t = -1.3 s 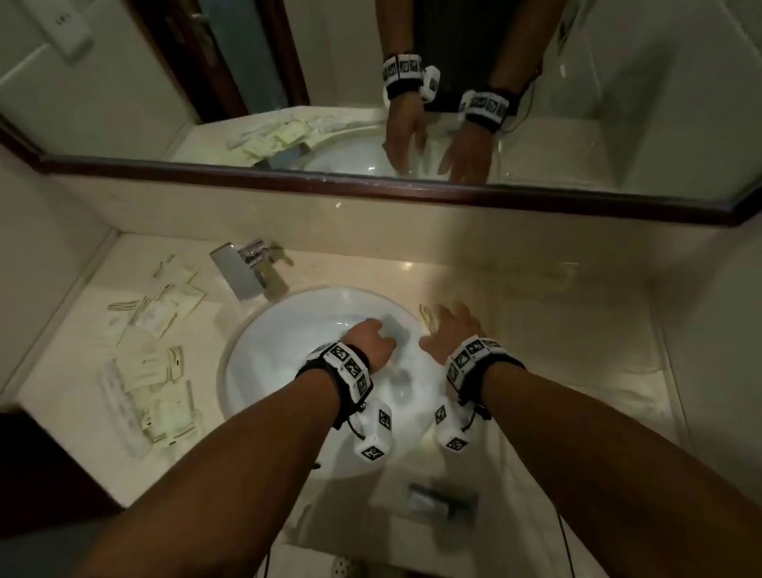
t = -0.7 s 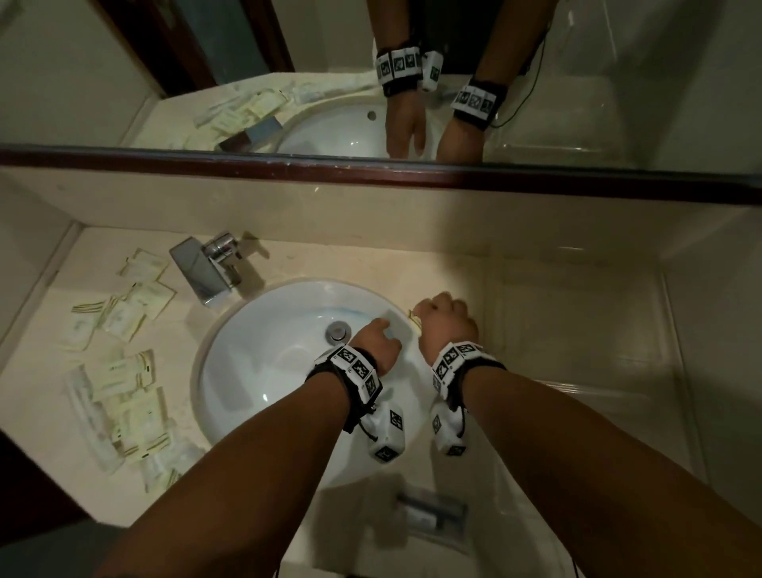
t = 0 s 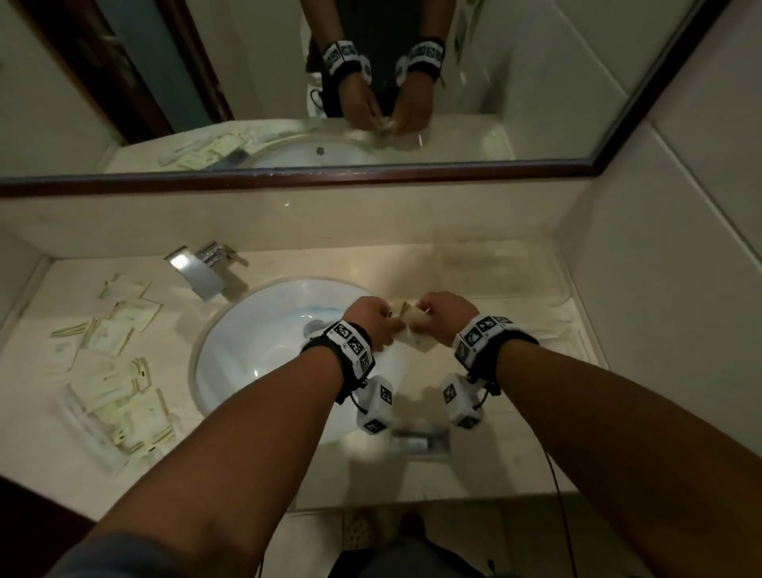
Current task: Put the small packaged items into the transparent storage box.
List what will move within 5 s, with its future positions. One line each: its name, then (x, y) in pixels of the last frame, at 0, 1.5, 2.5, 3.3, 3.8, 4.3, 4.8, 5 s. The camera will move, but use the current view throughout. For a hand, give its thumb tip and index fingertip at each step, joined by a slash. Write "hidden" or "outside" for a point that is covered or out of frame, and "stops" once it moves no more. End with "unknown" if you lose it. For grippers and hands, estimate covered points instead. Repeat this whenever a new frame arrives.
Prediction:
pale yellow flat packet: (408, 322) (495, 360) (492, 354) (480, 357) stops
left hand: (402, 323)/(394, 331) (474, 371)/(474, 365) (482, 390)/(474, 376) (470, 366)/(460, 339) (343, 387)/(325, 361) (144, 444)/(135, 427) (61, 481)/(51, 461) (60, 466)/(51, 446)
right hand: (408, 321)/(418, 324) (509, 353)/(510, 344) (505, 398)/(487, 356) (492, 376)/(475, 329) (385, 377)/(367, 325) (231, 419)/(222, 365) (162, 452)/(156, 402) (139, 445)/(133, 397)

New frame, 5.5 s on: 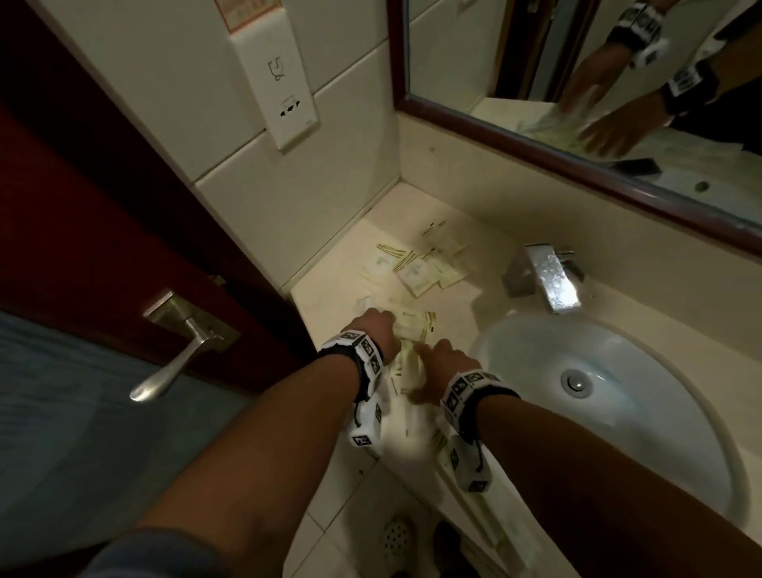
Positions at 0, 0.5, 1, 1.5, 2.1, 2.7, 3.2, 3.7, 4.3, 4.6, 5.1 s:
stack of pale yellow packets: (410, 338) (418, 333) (430, 328) (429, 314) (480, 387) (653, 496) outside outside outside outside outside
left hand: (396, 337)/(389, 319) (403, 326)/(402, 303) (408, 320)/(404, 302) (409, 311)/(405, 297) (456, 360)/(455, 371) (672, 476)/(641, 459) outside outside outside outside outside
right hand: (410, 399)/(417, 347) (431, 360)/(430, 343) (438, 346)/(445, 321) (445, 323)/(449, 291) (497, 395)/(493, 340) (647, 483)/(656, 411) outside outside outside outside outside

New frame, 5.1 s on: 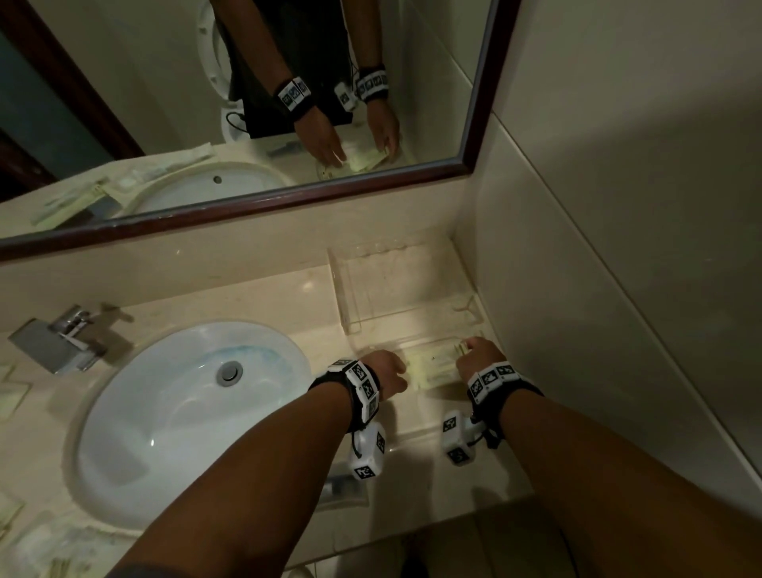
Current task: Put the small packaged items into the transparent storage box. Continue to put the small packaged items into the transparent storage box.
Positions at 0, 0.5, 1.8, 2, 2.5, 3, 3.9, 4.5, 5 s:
stack of pale yellow packets: (431, 365) (430, 362) (402, 384) stops
left hand: (403, 383)/(400, 370) (408, 383)/(406, 370) (392, 368)/(389, 358) (359, 367)/(356, 355) (155, 437)/(156, 429) outside outside outside outside
right hand: (466, 357)/(462, 341) (445, 353)/(464, 343) (423, 377)/(437, 350) (392, 366)/(408, 337) (203, 422)/(226, 379) (5, 489)/(43, 436) outside/(12, 449) outside outside

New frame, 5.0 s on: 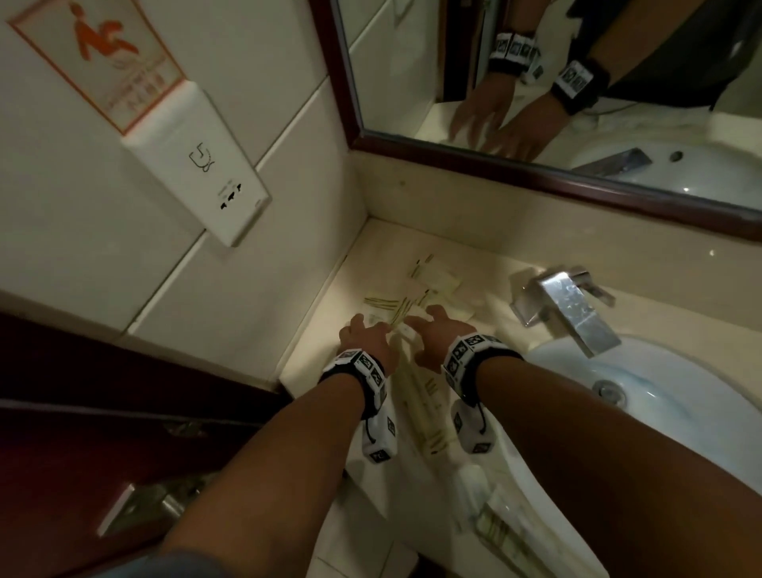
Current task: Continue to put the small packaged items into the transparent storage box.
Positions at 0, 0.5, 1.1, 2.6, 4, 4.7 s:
bunch of small striped sachets: (393, 317) (394, 314) (396, 318) (622, 423) outside outside
left hand: (402, 342)/(392, 330) (397, 348)/(393, 339) (387, 335)/(370, 315) (689, 509)/(646, 444) outside outside
right hand: (424, 357)/(408, 318) (428, 358)/(420, 336) (425, 346)/(422, 321) (677, 490)/(663, 425) outside outside

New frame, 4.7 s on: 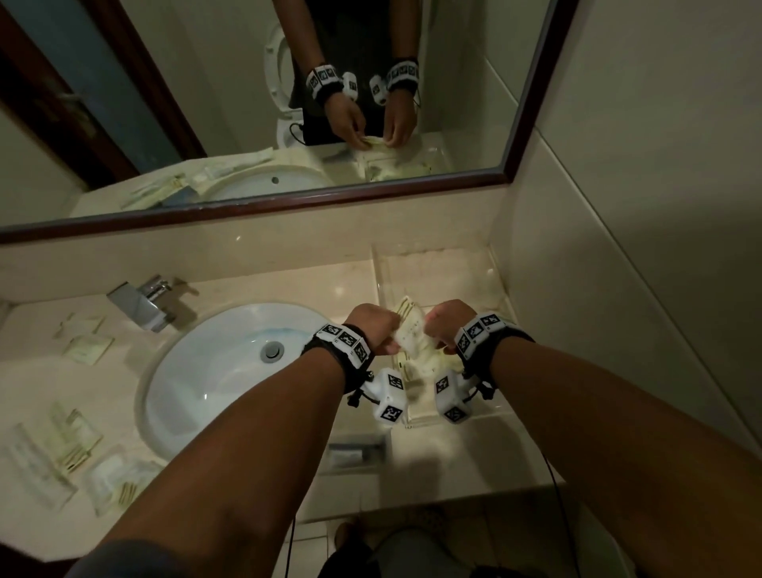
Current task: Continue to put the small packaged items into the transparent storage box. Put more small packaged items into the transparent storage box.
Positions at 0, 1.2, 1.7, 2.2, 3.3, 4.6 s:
bunch of small striped sachets: (411, 325) (423, 355) (425, 355) (435, 357) (429, 350) (417, 364)
right hand: (428, 328)/(424, 325) (446, 342)/(443, 336) (444, 347)/(440, 337) (444, 347)/(442, 336) (438, 353)/(432, 346) (402, 326)/(412, 313)

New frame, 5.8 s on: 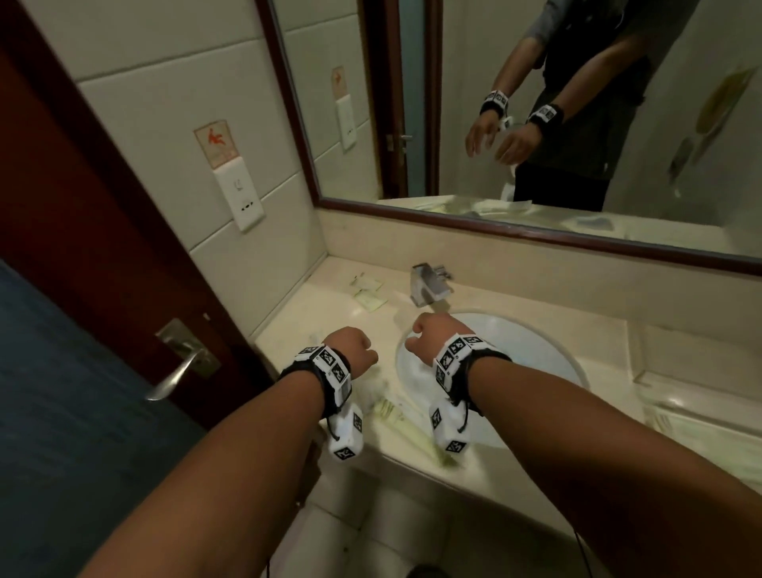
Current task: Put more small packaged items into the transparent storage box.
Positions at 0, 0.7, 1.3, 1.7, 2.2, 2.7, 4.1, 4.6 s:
small pale yellow sachet: (370, 299) (370, 299) (370, 299) (370, 299) (365, 295) (358, 307) (348, 296) (380, 297)
small pale yellow sachet: (366, 282) (366, 282) (366, 282) (366, 282) (366, 282) (366, 282) (365, 280) (400, 272)
left hand: (373, 350)/(364, 343) (329, 331)/(323, 327) (341, 329)/(337, 332) (348, 310)/(342, 306) (350, 304)/(343, 299) (353, 307)/(348, 301) (349, 293)/(344, 299) (375, 289)/(372, 290)
right hand: (409, 338)/(419, 331) (378, 310)/(387, 307) (371, 317)/(381, 318) (364, 304)/(373, 303) (367, 302)/(380, 296) (365, 305)/(365, 303) (371, 284)/(366, 268) (410, 276)/(403, 257)

